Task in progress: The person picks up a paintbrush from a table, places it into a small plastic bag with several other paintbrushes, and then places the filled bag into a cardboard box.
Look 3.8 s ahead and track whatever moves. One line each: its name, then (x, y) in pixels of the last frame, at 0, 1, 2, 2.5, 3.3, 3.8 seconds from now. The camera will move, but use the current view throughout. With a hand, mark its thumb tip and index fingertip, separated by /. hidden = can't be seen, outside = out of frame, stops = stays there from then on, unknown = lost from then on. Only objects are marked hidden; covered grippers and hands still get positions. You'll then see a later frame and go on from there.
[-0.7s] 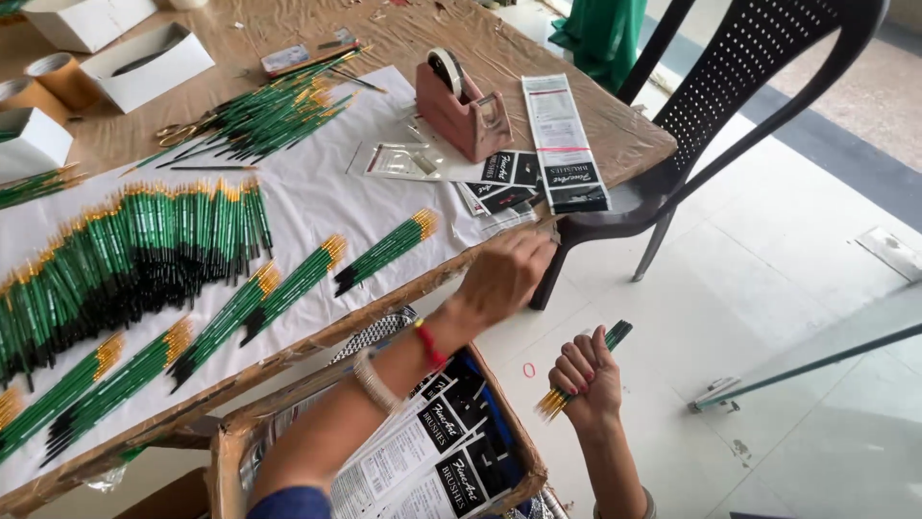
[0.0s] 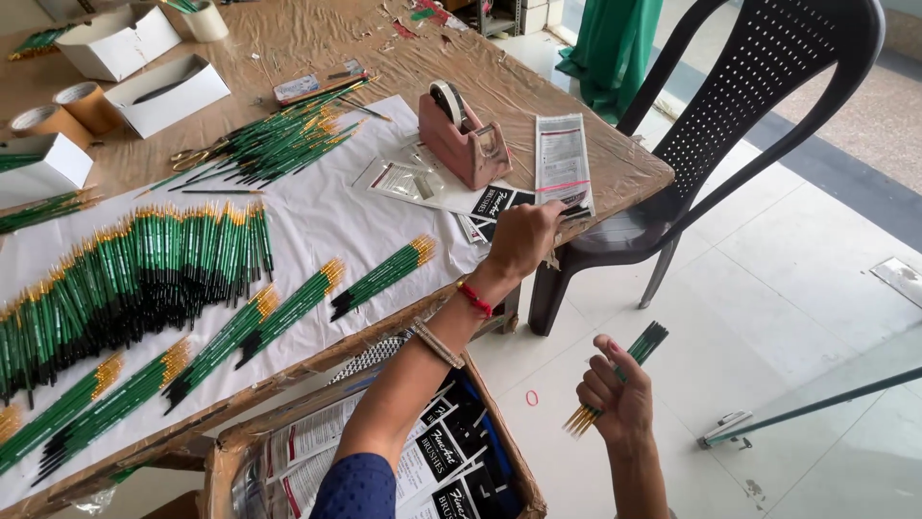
bunch of green paintbrushes: (617, 378) (586, 319) (601, 279) (624, 235) (629, 215) (547, 379)
rubber-banded stack of printed plastic bags: (562, 167) (564, 233) (553, 252) (560, 237) (555, 213) (555, 213)
small printed plastic bag: hidden hidden hidden (563, 305) (514, 508) (483, 458)
left hand: (560, 221)/(562, 212) (563, 299)/(557, 283) (565, 323)/(557, 291) (573, 357)/(571, 344) (446, 479)/(456, 453) outside
right hand: (613, 347)/(601, 345) (623, 264)/(575, 294) (584, 276)/(567, 272) (592, 246)/(583, 247) (596, 192)/(588, 217) (516, 380)/(497, 378)

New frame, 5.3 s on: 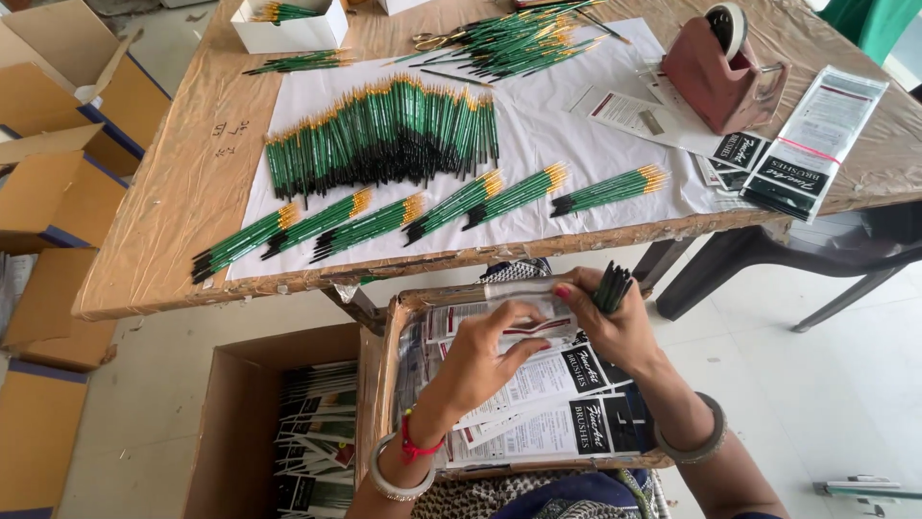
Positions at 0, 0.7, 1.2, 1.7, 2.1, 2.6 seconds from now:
bunch of green paintbrushes: (608, 296) (639, 150) (553, 239) hidden hidden hidden
small printed plastic bag: (530, 306) (505, 318) (526, 293) (529, 305) (542, 338) (551, 362)
left hand: (544, 345)/(535, 311) (519, 362)/(517, 346) (529, 317)/(535, 292) (518, 313)/(507, 310) (507, 329)/(468, 254) (539, 340)/(541, 338)
right hand: (561, 285)/(557, 289) (608, 132)/(612, 172) (509, 221)/(537, 257) (541, 331)/(535, 278) (554, 383)/(549, 376) (562, 383)/(556, 361)

